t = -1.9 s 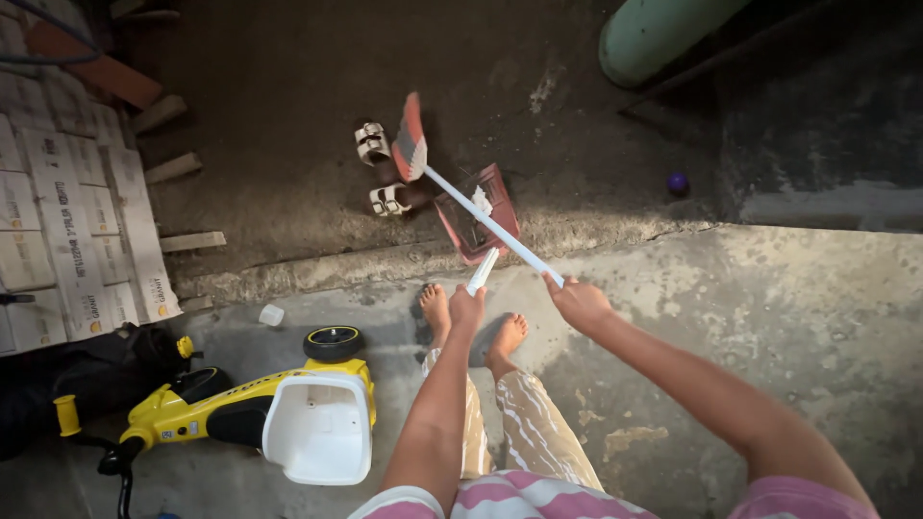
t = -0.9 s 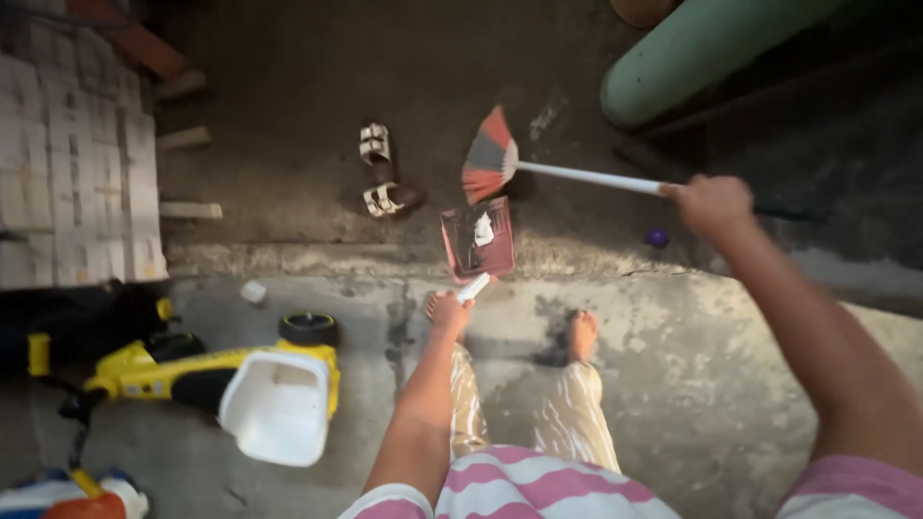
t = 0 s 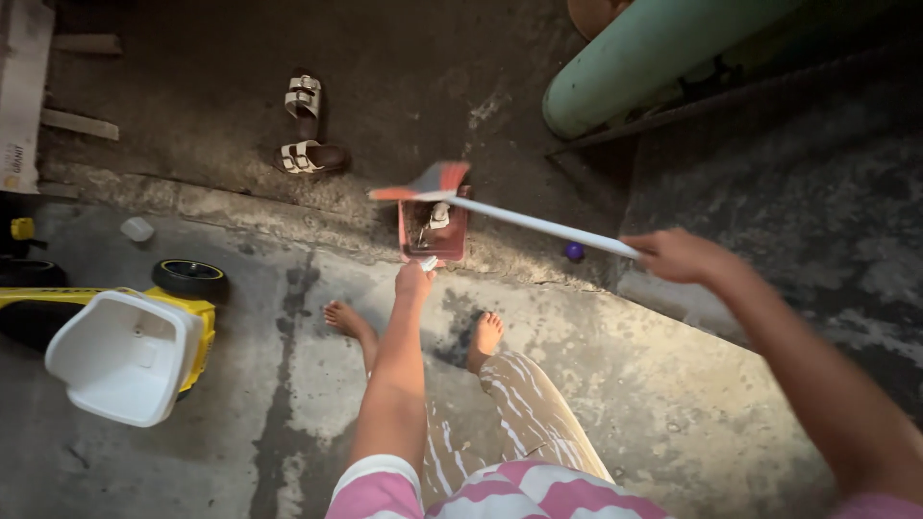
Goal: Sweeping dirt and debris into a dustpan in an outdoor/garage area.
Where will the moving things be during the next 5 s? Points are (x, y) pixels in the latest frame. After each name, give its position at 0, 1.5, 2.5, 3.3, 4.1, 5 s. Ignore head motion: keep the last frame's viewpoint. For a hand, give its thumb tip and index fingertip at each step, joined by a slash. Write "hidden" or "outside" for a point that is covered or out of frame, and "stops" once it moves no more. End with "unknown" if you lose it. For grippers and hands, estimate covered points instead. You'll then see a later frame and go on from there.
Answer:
broom with orange and grey bristles: (534, 223) (470, 209) (532, 274) (421, 379) (533, 306) (399, 366)
pink dustpan with long white handle: (433, 232) (411, 246) (401, 269) (365, 277) (360, 270) (345, 265)
left hand: (434, 274)/(418, 267) (413, 304)/(397, 305) (395, 321)/(380, 320) (344, 311)/(336, 299) (320, 304)/(309, 294) (313, 292)/(300, 277)
right hand: (647, 259)/(623, 237) (569, 232)/(546, 213) (657, 325)/(637, 306) (482, 505)/(477, 460) (528, 408)/(546, 378) (430, 476)/(440, 434)

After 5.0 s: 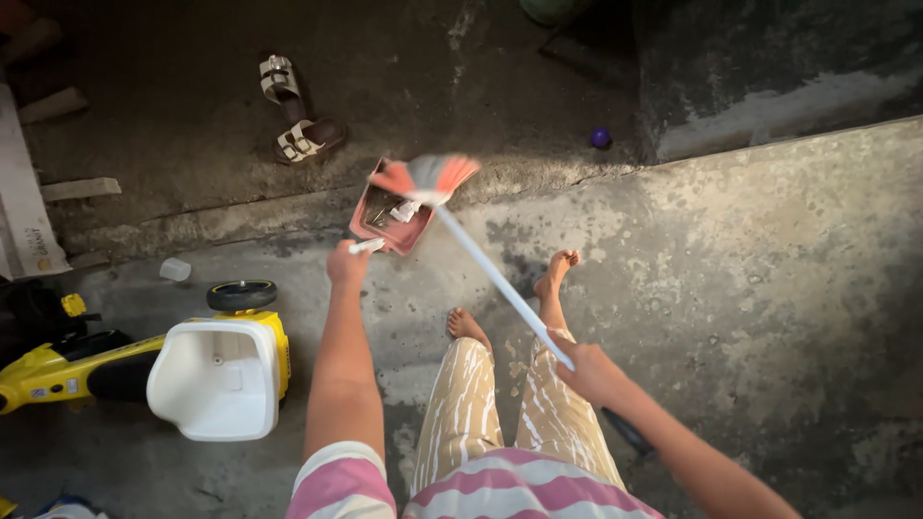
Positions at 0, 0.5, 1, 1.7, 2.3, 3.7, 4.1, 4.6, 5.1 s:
broom with orange and grey bristles: (493, 275) (474, 172) (531, 252) (467, 264) (544, 244) (553, 227) (525, 210) (526, 219) (536, 201)
pink dustpan with long white handle: (391, 218) (389, 216) (377, 224) (364, 227) (376, 227) (414, 179) (417, 187) (416, 193) (416, 202)
left hand: (371, 254)/(353, 244) (349, 257)/(340, 261) (331, 272)/(323, 272) (338, 269)/(327, 267) (318, 286)/(316, 290) (405, 238)/(398, 235) (442, 250)/(433, 235) (455, 279)/(447, 260) (464, 292)/(461, 280)
right hand: (566, 363)/(559, 325) (541, 276)/(530, 233) (611, 372)/(603, 325) (540, 370)/(532, 329) (609, 365)/(611, 326) (644, 339)/(648, 319) (629, 315)/(623, 285) (628, 311)/(621, 281) (645, 264)/(629, 239)

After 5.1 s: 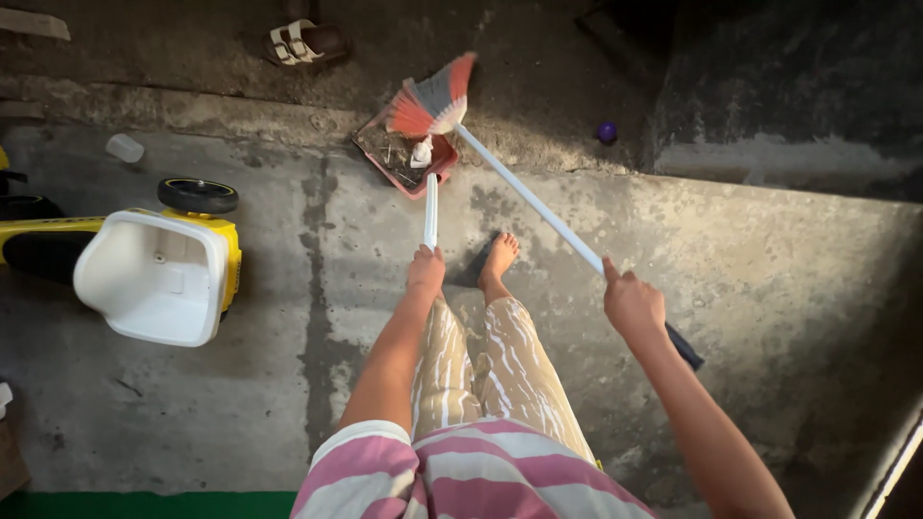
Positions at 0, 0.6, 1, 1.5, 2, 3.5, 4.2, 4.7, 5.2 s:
broom with orange and grey bristles: (531, 198) (524, 206) (521, 213) (511, 210) (510, 208) (572, 204) (431, 266) (549, 239) (622, 153)
pink dustpan with long white handle: (408, 159) (409, 164) (408, 167) (406, 164) (407, 162) (423, 129) (414, 66) (493, 25) outside
left hand: (435, 263)/(434, 250) (437, 258)/(434, 248) (438, 269)/(424, 256) (420, 224)/(414, 218) (411, 233)/(410, 237) (387, 247)/(376, 248) (298, 278)/(286, 262) (318, 275)/(305, 251) (328, 252)/(312, 222)
right hand: (615, 287)/(607, 259) (601, 294)/(594, 264) (593, 302)/(587, 272) (580, 302)/(578, 272) (583, 302)/(579, 271) (616, 323)/(608, 323) (478, 293)/(474, 299) (588, 301)/(583, 294) (629, 215)/(634, 222)

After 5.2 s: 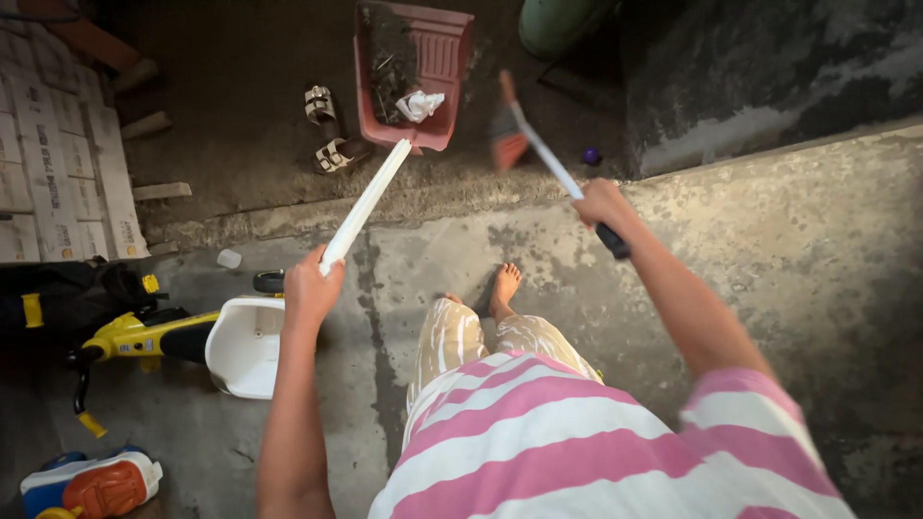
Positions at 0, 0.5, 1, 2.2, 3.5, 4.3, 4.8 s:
broom with orange and grey bristles: (549, 160) (450, 166) (417, 109) (577, 142) (493, 276) (580, 252) (449, 312)
pink dustpan with long white handle: (411, 87) (373, 41) outside (400, 2) (417, 98) (409, 108) (412, 101)
left hand: (340, 259)/(329, 245) (295, 205)/(287, 193) (238, 136)/(234, 126) (288, 160)/(283, 148) (329, 265)/(321, 252) (324, 275)/(317, 261) (320, 271)/(312, 256)
right hand: (569, 203)/(579, 209) (485, 181)/(484, 191) (436, 143)/(437, 139) (587, 185)/(582, 190) (529, 308)/(527, 300) (604, 305)/(602, 298) (501, 337)/(496, 333)

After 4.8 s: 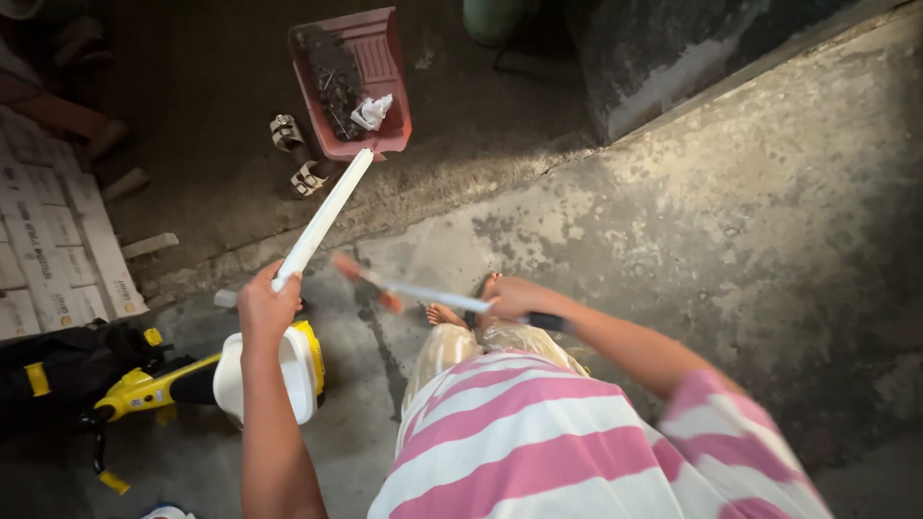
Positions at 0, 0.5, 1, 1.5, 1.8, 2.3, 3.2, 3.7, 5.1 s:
broom with orange and grey bristles: (436, 296) (509, 155) (402, 160) (539, 112) (550, 153) (572, 140) (519, 105) (403, 85) (49, 176)
pink dustpan with long white handle: (353, 89) (343, 95) (312, 31) outside outside (416, 8) outside outside outside
left hand: (296, 271)/(286, 259) (283, 273)/(273, 260) (227, 204)/(222, 193) (226, 142)/(224, 134) (246, 127)/(243, 117) (280, 113)/(280, 103) (238, 124)/(238, 113) (172, 137)/(167, 126) outside
right hand: (491, 310)/(487, 308) (536, 209)/(536, 202) (422, 177)/(421, 175) (559, 184)/(563, 172) (572, 192)/(576, 199) (569, 240)/(581, 227) (524, 167)/(525, 164) (439, 145)/(442, 137) (101, 189)/(108, 189)

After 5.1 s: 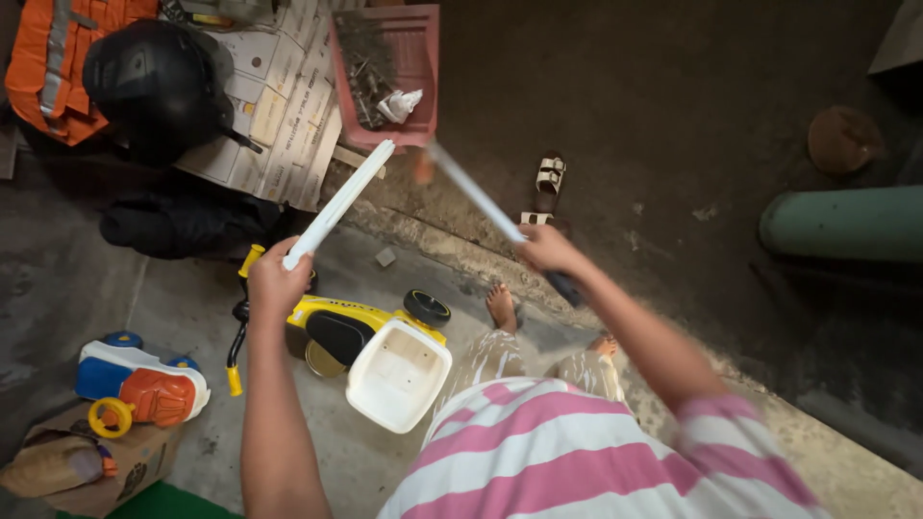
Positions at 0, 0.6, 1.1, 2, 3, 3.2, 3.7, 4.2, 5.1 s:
broom with orange and grey bristles: (479, 196) (512, 152) (634, 139) (688, 166) (647, 219) (650, 242) (593, 251) (703, 304) (578, 272)
pink dustpan with long white handle: (387, 84) (371, 65) (434, 48) (524, 43) (506, 128) (514, 122) (521, 127) (507, 122) (540, 119)
brown sandal with white straps: (549, 177) (549, 177) (549, 177) (549, 177) (549, 177) (549, 177) (546, 229) stops
left hand: (309, 253)/(299, 240) (297, 232)/(289, 222) (342, 205)/(335, 196) (423, 202)/(413, 190) (417, 279)/(407, 266) (415, 274)/(407, 260) (407, 265)/(400, 252) (394, 257)/(387, 244) (417, 247)/(412, 233)
right hand: (517, 248)/(510, 240) (528, 213)/(527, 202) (654, 184)/(645, 183) (695, 251)/(704, 235) (686, 304)/(689, 282) (705, 316)/(701, 298) (659, 314)/(653, 295) (775, 382)/(774, 361) (643, 347)/(638, 332)

